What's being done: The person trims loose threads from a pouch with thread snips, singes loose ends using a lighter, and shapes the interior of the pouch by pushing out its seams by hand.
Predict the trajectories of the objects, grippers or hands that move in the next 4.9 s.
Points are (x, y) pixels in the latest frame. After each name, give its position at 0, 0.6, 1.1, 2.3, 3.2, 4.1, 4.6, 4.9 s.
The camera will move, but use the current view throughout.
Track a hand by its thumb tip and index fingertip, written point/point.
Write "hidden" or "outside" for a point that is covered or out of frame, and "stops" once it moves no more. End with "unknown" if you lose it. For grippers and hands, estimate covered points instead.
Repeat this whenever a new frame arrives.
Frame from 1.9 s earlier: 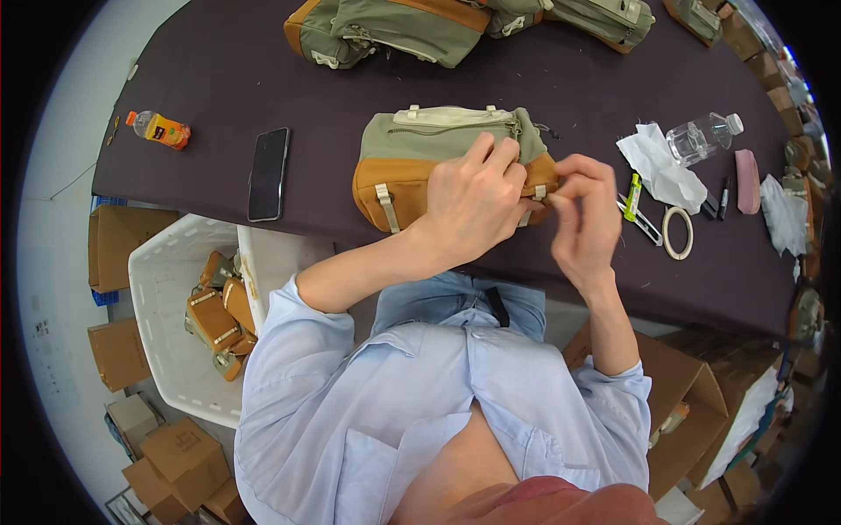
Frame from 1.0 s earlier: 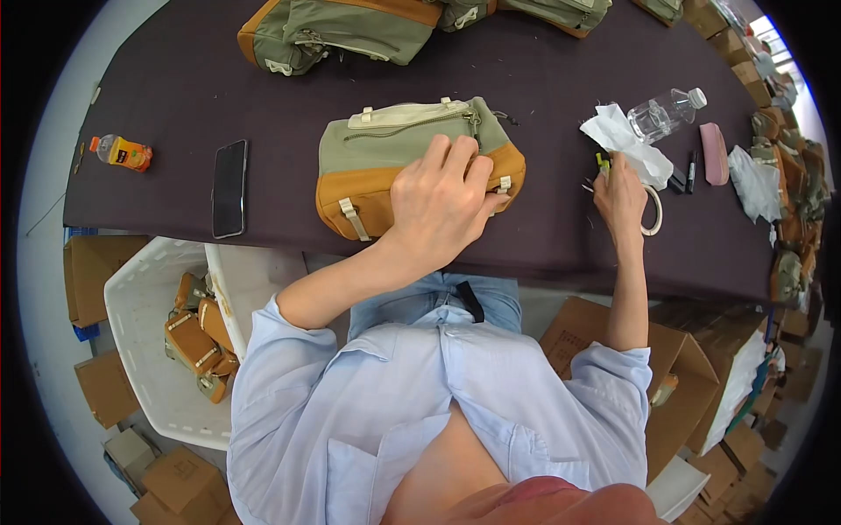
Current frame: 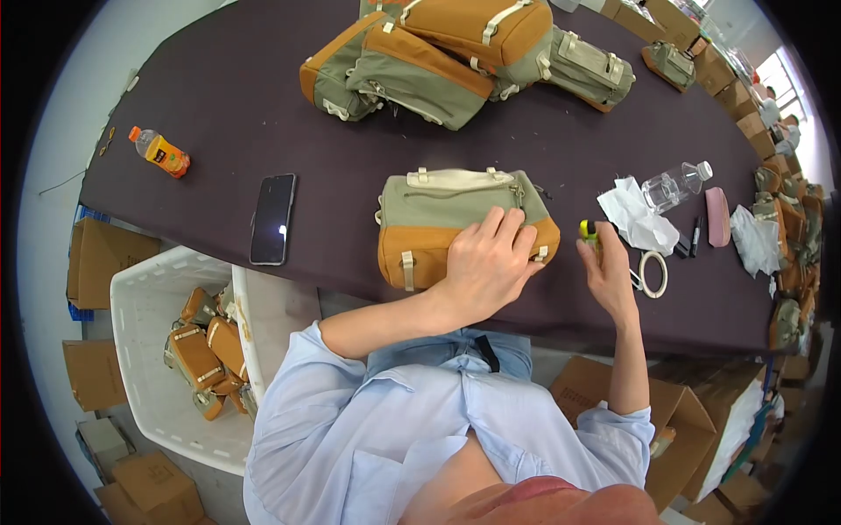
green and mustard pouch: (463, 227) (464, 231) (461, 229) (460, 228) (461, 228) (463, 221) (498, 220) (507, 226)
yellow-green lighter: (589, 235) (557, 258) (558, 253) hidden hidden (567, 214) (513, 246) hidden
left hand: (532, 265)/(529, 236) (530, 265)/(528, 234) (528, 267)/(526, 236) (527, 267)/(523, 237) (524, 267)/(522, 237) (419, 251)/(415, 214) (422, 198)/(426, 186) (439, 201)/(442, 186)
right hand: (578, 247)/(585, 240) (563, 240)/(572, 274) (569, 245)/(580, 270) (556, 241)/(571, 270) (558, 239)/(571, 269) (545, 209)/(555, 182) (473, 219)/(499, 243) (484, 210)/(505, 239)

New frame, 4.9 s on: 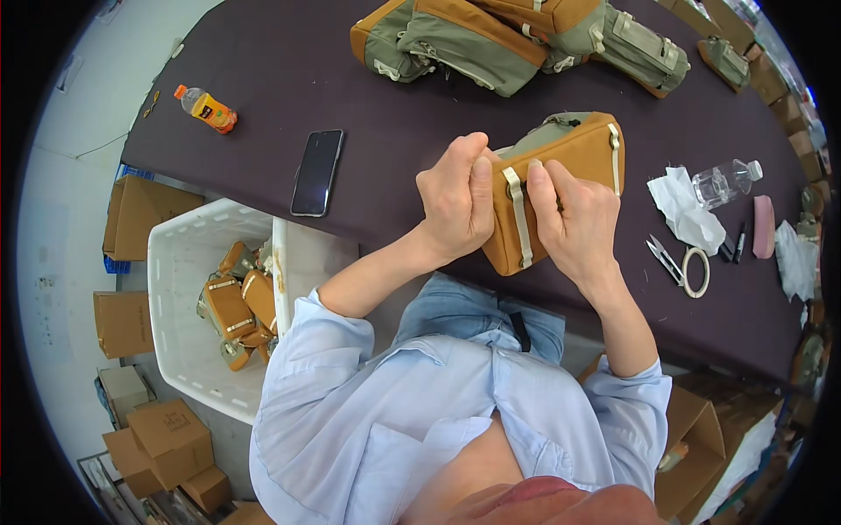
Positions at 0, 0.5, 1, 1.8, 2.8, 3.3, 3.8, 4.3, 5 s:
green and mustard pouch: (552, 188) (559, 188) (560, 187) (547, 173) (548, 166) (548, 165) (548, 164) (547, 164) (538, 153)
left hand: (484, 155)/(487, 140) (502, 157)/(503, 131) (507, 151)/(506, 136) (463, 111)/(466, 93) (464, 100)/(463, 83) (463, 100)/(461, 82) (464, 99)/(461, 81) (461, 97)/(460, 81) (452, 83)/(454, 71)
right hand: (529, 168)/(549, 203) (543, 177)/(564, 204) (548, 188)/(563, 214) (545, 218)/(561, 247) (555, 224)/(557, 250) (558, 224)/(557, 249) (552, 224)/(557, 248) (542, 228)/(556, 238) (553, 217)/(550, 205)

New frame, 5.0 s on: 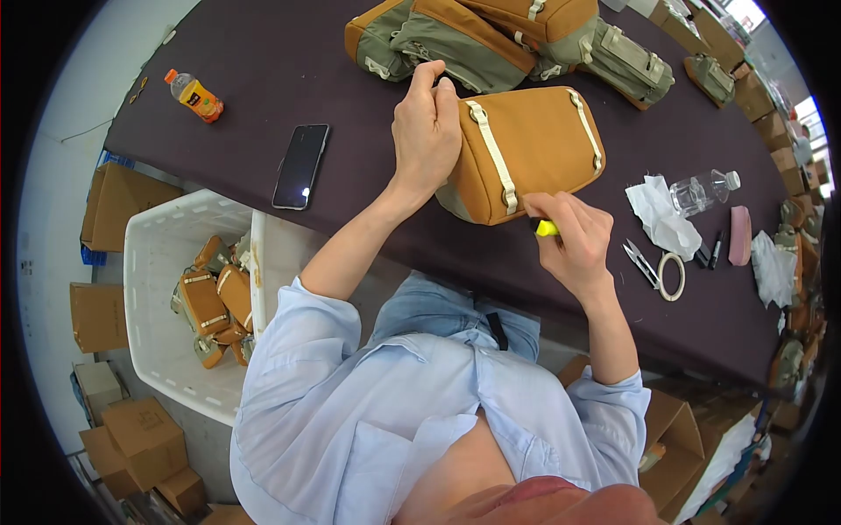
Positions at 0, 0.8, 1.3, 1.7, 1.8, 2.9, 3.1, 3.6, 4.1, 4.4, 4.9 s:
green and mustard pouch: (523, 154) (522, 151) (520, 154) (509, 166) (509, 173) (500, 170) stops
yellow-green lighter: (545, 228) hidden hidden hidden hidden (605, 220) (590, 220) (590, 221) (571, 215) (600, 209) hidden
left hand: (445, 83)/(447, 71) (458, 75)/(453, 64) (456, 79)/(453, 67) (432, 79)/(436, 64) (427, 79)/(431, 64) (414, 78)/(420, 65) (415, 73)/(421, 63) (418, 71)/(423, 61) (427, 77)/(433, 65) (421, 81)/(429, 69) (418, 77)/(425, 66)
right hand: (535, 216)/(533, 203) (535, 199)/(549, 226) (535, 200)/(547, 222) (605, 192)/(595, 218) (608, 194)/(596, 222) (588, 208)/(593, 216) (582, 213)/(591, 204) (592, 214)/(598, 205) (590, 217)/(591, 214) (590, 202)/(602, 202) (593, 198)/(594, 222)

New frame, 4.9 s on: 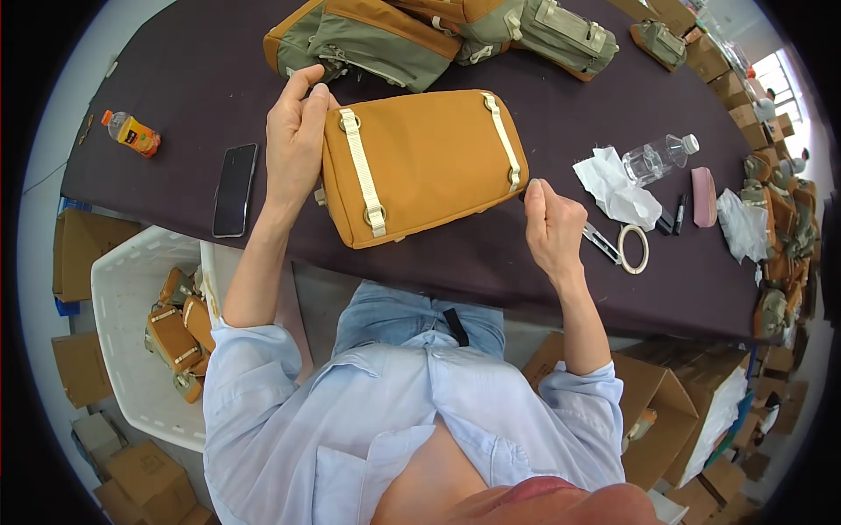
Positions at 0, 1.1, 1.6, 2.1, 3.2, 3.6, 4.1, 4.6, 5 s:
green and mustard pouch: (422, 167) (372, 168) (379, 174) (393, 173) (388, 175) stops
metal thread snips: (601, 243) (601, 243) (585, 230) (602, 195) (511, 191) (503, 195) (497, 198) (493, 204) (495, 208)
left hand: (321, 86)/(331, 72) (296, 98)/(305, 91) (306, 98)/(315, 92) (312, 96)/(328, 104) (427, 216)/(427, 176) (425, 222)/(427, 185) (425, 226)/(427, 187) (426, 231)/(427, 193) (425, 233)/(426, 195)
right hand: (532, 183)/(536, 209) (540, 218)/(550, 211) (594, 234)/(597, 216) (600, 203)/(596, 202) (512, 204)/(525, 183) (508, 210)/(520, 189) (505, 209)/(520, 193) (508, 216)/(518, 199) (508, 216)/(518, 205)

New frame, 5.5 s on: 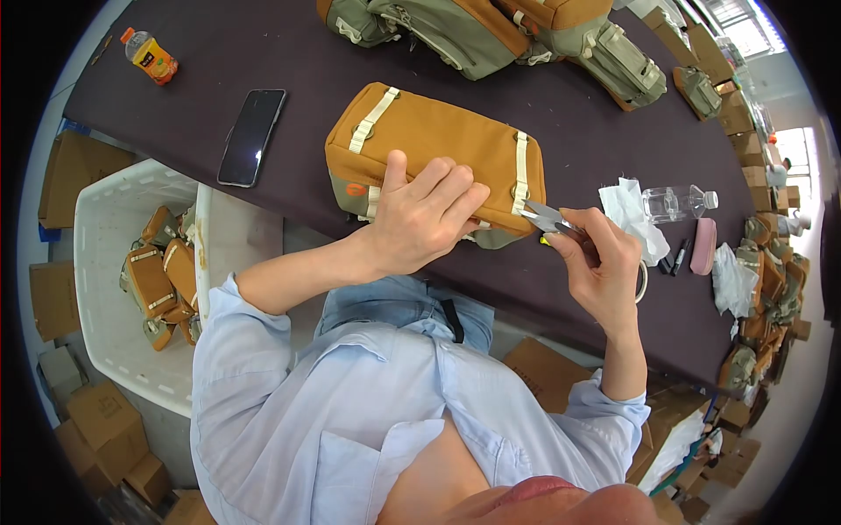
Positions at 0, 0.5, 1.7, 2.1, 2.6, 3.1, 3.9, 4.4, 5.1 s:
metal thread snips: (556, 223) (561, 222) (553, 229) (549, 229) (547, 231) (565, 218) (553, 243) (556, 229) (544, 246)
right hand: (552, 234)/(567, 222) (565, 226)/(575, 220) (552, 237)/(564, 229) (551, 237)/(563, 229) (547, 242)/(561, 231) (559, 234)/(573, 227) (550, 254)/(565, 245) (563, 239)/(578, 237) (546, 257)/(560, 244)

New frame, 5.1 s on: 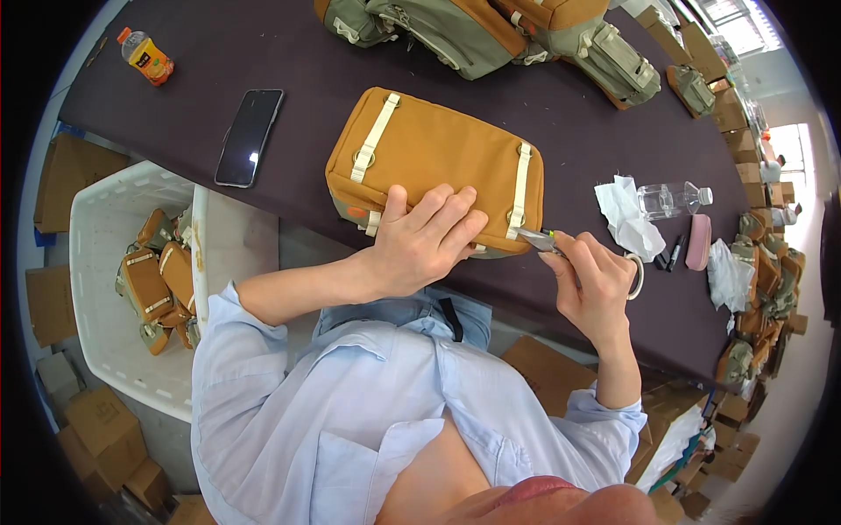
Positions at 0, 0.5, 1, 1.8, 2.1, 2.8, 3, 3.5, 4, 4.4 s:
green and mustard pouch: (435, 172) (431, 168) (418, 172) stops
metal thread snips: (544, 241) (539, 208) (471, 174) (400, 173) (400, 173) (404, 171) (403, 172) (406, 172) (526, 127) (604, 198)
left hand: (462, 246)/(474, 217) (405, 211)/(397, 150) (362, 181)/(369, 126) (369, 183)/(369, 147) (371, 185)/(370, 147) (373, 186)/(372, 148) (374, 185)/(373, 146) (376, 188)/(374, 149) (374, 201)/(356, 170) (374, 212)/(341, 189)
right hand: (546, 253)/(560, 240) (527, 211)/(542, 205) (472, 189)/(485, 170) (407, 187)/(422, 172) (408, 186)/(421, 173) (415, 184)/(429, 174) (417, 185)/(432, 176) (414, 185)/(429, 176) (530, 148)/(535, 136) (587, 193)/(590, 198)

